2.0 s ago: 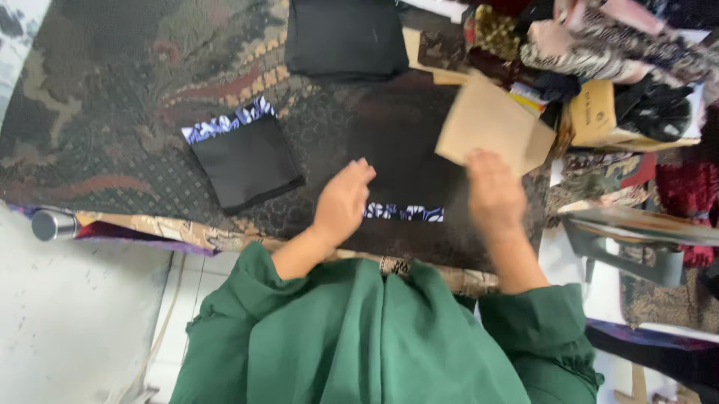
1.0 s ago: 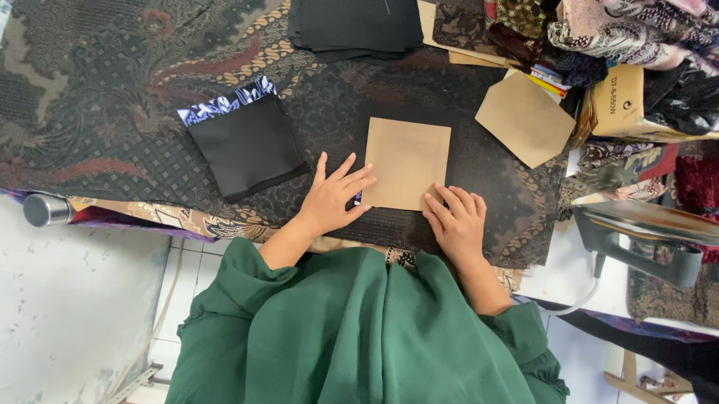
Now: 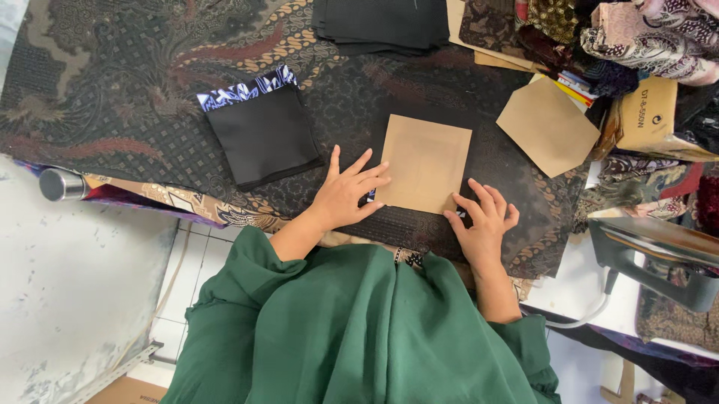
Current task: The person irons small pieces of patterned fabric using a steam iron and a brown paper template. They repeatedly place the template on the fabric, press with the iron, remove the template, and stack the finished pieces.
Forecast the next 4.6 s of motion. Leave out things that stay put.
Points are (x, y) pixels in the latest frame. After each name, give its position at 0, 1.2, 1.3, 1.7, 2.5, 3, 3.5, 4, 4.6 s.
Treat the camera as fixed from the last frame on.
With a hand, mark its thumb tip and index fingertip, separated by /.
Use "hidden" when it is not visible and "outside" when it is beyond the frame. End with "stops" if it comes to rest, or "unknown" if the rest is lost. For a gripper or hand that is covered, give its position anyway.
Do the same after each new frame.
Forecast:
grey steam iron: (656, 256) (656, 256) (656, 256) (656, 256) (656, 256) (637, 224) (484, 241) (479, 213) (477, 184)
left hand: (380, 204)/(386, 178) (435, 184)/(441, 147) (434, 182)/(440, 146) (442, 183)/(450, 152) (435, 197)/(459, 173) (427, 192)/(459, 175) (431, 188)/(457, 171) (430, 185)/(453, 167) (438, 186)/(442, 162)
right hand: (446, 214)/(456, 199) (464, 118)/(473, 112) (464, 114)/(473, 111) (461, 181)/(472, 178) (441, 238)/(470, 210) (654, 221)/(692, 217) (484, 202)/(504, 194) (477, 180)/(498, 174) (474, 142)/(494, 136)

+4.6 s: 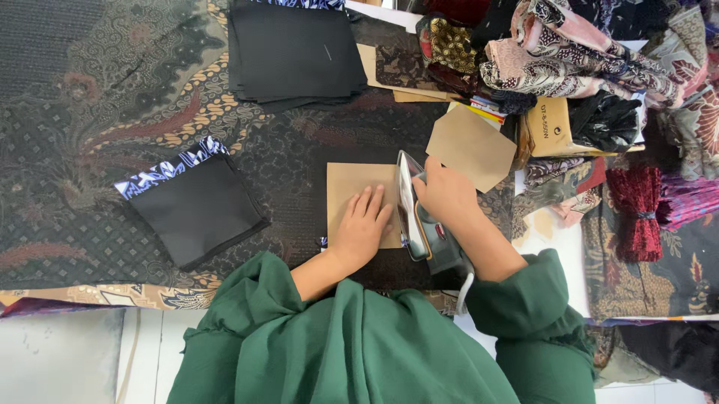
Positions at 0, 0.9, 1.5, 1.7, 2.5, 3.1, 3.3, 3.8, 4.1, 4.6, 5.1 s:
grey steam iron: (426, 215) (425, 231) (425, 241) (429, 247) (422, 211) (417, 204) (416, 204) (393, 179) (383, 185) (389, 187) (391, 192)
black fabric piece with blue patterned trim: (363, 154) (345, 149) (351, 150) (361, 152) (369, 156) (359, 158) (358, 161) (328, 225) (328, 225) (322, 219) (320, 217)
left hand: (389, 226)/(388, 203) (404, 153)/(393, 146) (397, 173)/(399, 169) (392, 193)/(398, 174) (347, 163)/(354, 155) (334, 159)/(340, 152) (329, 157)/(336, 156) (326, 185)/(321, 179) (329, 224)/(311, 216) (315, 205)/(307, 195) (317, 167)/(311, 172)
right hand: (415, 178)/(432, 169) (413, 195)/(432, 186) (413, 206)/(433, 196) (420, 208)/(440, 200) (405, 174)/(419, 160) (398, 169)/(419, 158) (393, 162)/(421, 159) (358, 157)/(376, 145) (339, 173)/(352, 160) (342, 165)/(358, 154) (348, 168)/(366, 156)

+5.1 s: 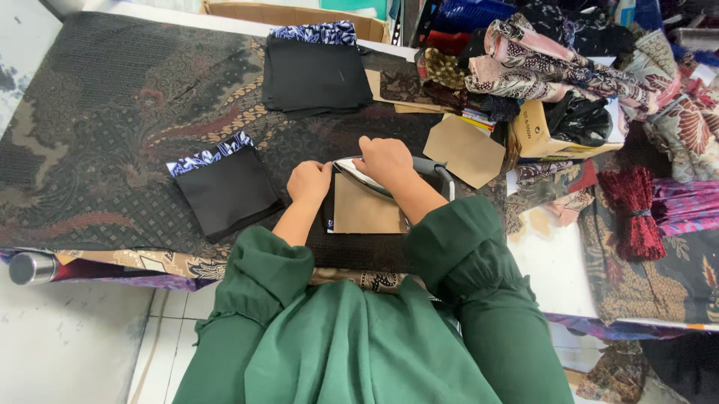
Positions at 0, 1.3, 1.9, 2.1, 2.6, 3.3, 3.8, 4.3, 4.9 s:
grey steam iron: (389, 175) (362, 138) (380, 140) (380, 140) (380, 140) (380, 140) (380, 140) (341, 140) (349, 163)
black fabric piece with blue patterned trim: (329, 204) (327, 194) (338, 185) (339, 178) (346, 200) (349, 197) (341, 197) stops
left hand: (328, 164)/(324, 170) (371, 191)/(355, 177) (346, 222)/(338, 196) (344, 214)/(335, 191) (345, 229)/(343, 229) (364, 243)/(370, 217) (372, 247)/(399, 214) (379, 250)/(390, 220) (377, 256)/(370, 253)
right hand: (354, 161)/(369, 152) (332, 137)/(345, 123) (464, 88)/(477, 65) (631, 165)/(663, 144) (422, 245)/(417, 222) (416, 253)/(404, 227) (399, 230)/(395, 216) (316, 159)/(333, 144) (338, 196)/(343, 187)

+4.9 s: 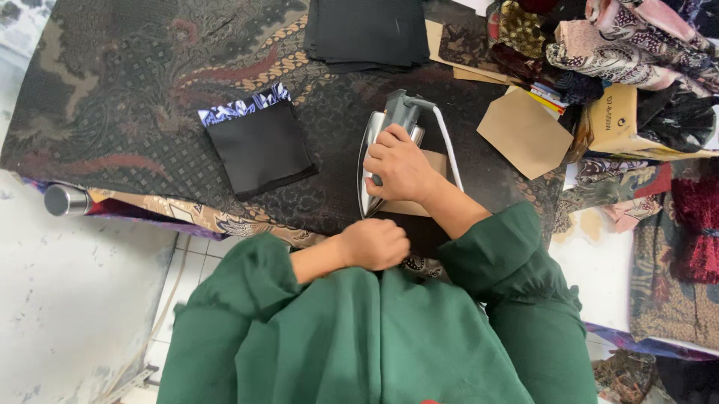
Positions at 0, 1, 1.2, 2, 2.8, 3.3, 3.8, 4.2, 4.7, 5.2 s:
square brown paper template: (413, 185) (413, 185) (413, 185) (413, 185) (413, 185) (413, 185) (413, 185) (413, 185) (509, 166) (523, 120)
six-sided brown paper template: (525, 132) (525, 132) (525, 132) (493, 118) (392, 194) (456, 202) (496, 158) (532, 170) stops
grey steam iron: (389, 151) (641, 221) (661, 249) (658, 254) stops
black fabric piece with blue patterned trim: (376, 175) (376, 175) (376, 175) (376, 175) (376, 175) (376, 175) (376, 175) (376, 175) (376, 175) (412, 179)
left hand: (401, 249)/(394, 244) (369, 230)/(375, 216) (369, 232)/(375, 218) (363, 229)/(367, 214) (350, 209)/(351, 201) (369, 217)/(376, 192) (367, 203)/(372, 175) (392, 174)/(392, 141) (363, 171)/(363, 160) (368, 222)/(375, 206)
right hand: (370, 180)/(376, 172) (714, 235)/(688, 233) outside (485, 143)/(480, 122) (389, 218)/(368, 199) (444, 228)/(440, 198) (478, 199)/(483, 171) (407, 226)/(400, 201) (500, 224)/(497, 205) (456, 233)/(449, 215)

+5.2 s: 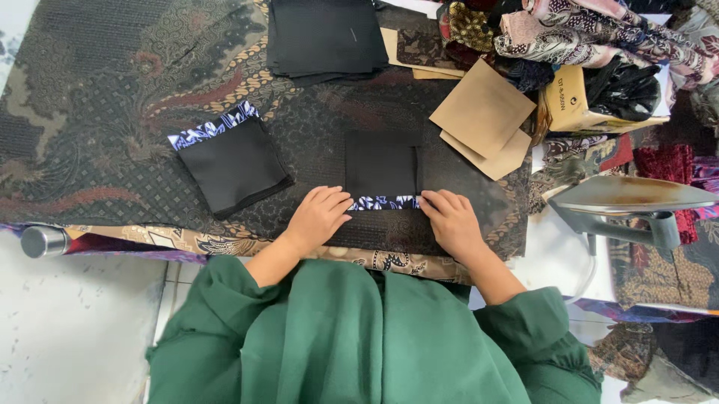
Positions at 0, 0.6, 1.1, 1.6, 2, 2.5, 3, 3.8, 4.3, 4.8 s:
black fabric piece with blue patterned trim: (383, 171) (380, 193) (244, 152) (222, 156) (222, 157) (223, 153) (222, 164) (234, 166) (224, 161) (228, 164)
left hand: (346, 217)/(351, 200) (342, 190)/(345, 179) (193, 139)/(166, 126) (194, 164)/(161, 155) (201, 170)/(173, 163) (198, 165)/(176, 161) (179, 156)/(165, 154) (235, 113)/(230, 111) (186, 134)/(169, 139) (188, 137)/(164, 142)
right hand: (432, 215)/(422, 199) (421, 179)/(418, 173) (287, 104)/(280, 94) (245, 118)/(233, 106) (255, 128)/(252, 104) (275, 161)/(281, 146) (383, 180)/(390, 169) (444, 198)/(449, 188) stops

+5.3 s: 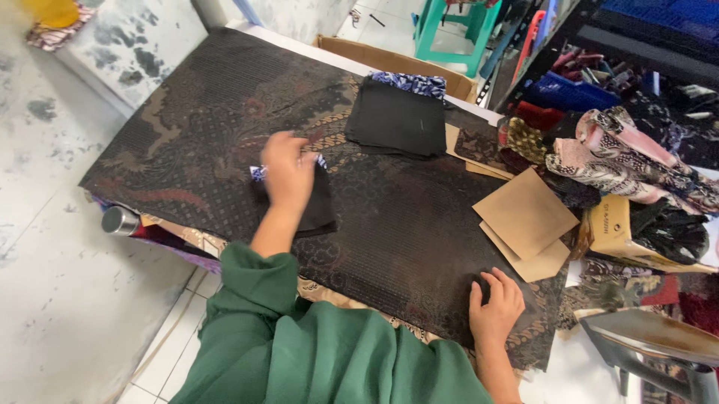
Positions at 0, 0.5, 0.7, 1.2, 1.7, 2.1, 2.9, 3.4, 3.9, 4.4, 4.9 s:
square brown paper template: (525, 213) (525, 213) (525, 213) (525, 213) (525, 213) (525, 213) (525, 213) (530, 212) (468, 217) (433, 243) (426, 235)
grey steam iron: (655, 353) (655, 353) (655, 353) (655, 353) (534, 295) (485, 301) (667, 360) stops
black fabric piece with blue patterned trim: (399, 114) (406, 107) (404, 111) (423, 239) (420, 246) (420, 246) (449, 219) (438, 229) (465, 206) stops
left hand: (315, 162)/(305, 150) (419, 132)/(408, 130) (421, 119)/(411, 120) (421, 288)/(430, 261) (412, 274)/(418, 245) (411, 274)/(418, 244) (451, 196)/(448, 187) (418, 291)/(430, 258) (395, 256)/(400, 228) (396, 270)/(406, 250) (393, 268)/(402, 249)
right hand: (475, 286)/(484, 276) (482, 288)/(491, 280) (483, 288)/(491, 280) (636, 365)/outside (520, 285)/(540, 283) (458, 276)/(484, 276) (695, 391)/outside (509, 247)/(517, 226) (477, 265)/(471, 247) (437, 288)/(443, 271) (439, 286)/(445, 268)

